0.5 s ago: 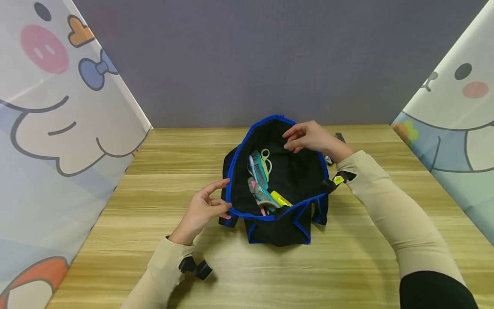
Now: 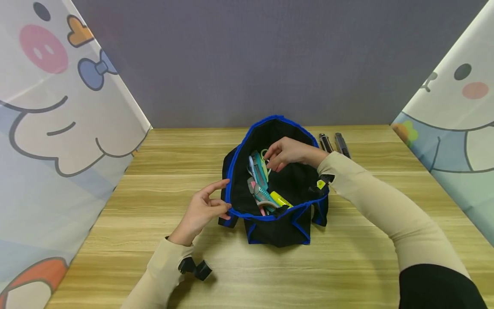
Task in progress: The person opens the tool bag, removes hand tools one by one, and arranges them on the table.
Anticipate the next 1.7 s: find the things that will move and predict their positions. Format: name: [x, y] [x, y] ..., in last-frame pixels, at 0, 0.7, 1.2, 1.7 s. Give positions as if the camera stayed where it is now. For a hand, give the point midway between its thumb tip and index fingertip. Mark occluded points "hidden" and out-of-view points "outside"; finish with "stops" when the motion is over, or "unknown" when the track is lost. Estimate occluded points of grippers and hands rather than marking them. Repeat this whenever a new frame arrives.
right hand: [267, 165] [255, 192] [260, 189] unknown

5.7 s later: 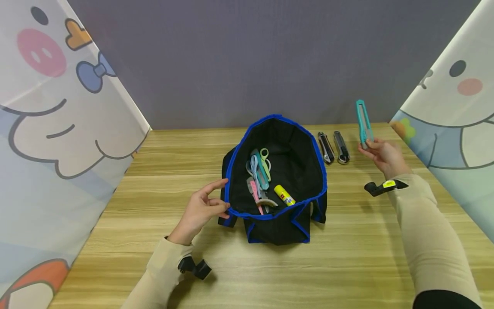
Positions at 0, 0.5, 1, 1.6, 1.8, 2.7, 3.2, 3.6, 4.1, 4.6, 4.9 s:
teal utility knife: [364, 124] [359, 143] [355, 149] stops
right hand: [371, 139] [368, 155] [366, 157] [363, 161] [363, 161] [357, 132] [331, 121] [305, 123] [271, 144] [261, 167] [261, 171]

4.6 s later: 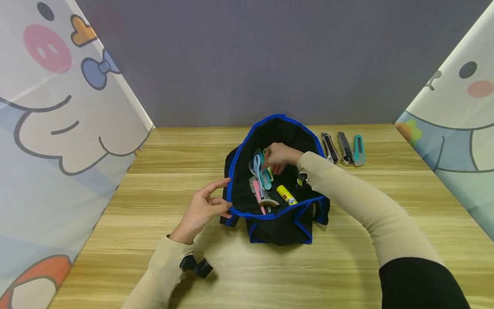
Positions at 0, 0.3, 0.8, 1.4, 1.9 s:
teal utility knife: [264, 171] [263, 170] [270, 167] [274, 159] hidden
right hand: [264, 167] [264, 171] [273, 171] [276, 161] unknown

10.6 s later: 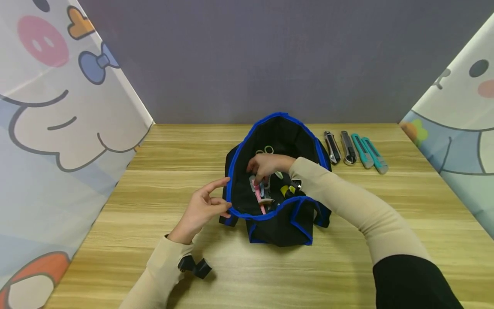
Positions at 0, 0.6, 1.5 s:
pink utility knife: [258, 194] [261, 193] [279, 184]
right hand: [250, 180] [255, 179] [285, 172]

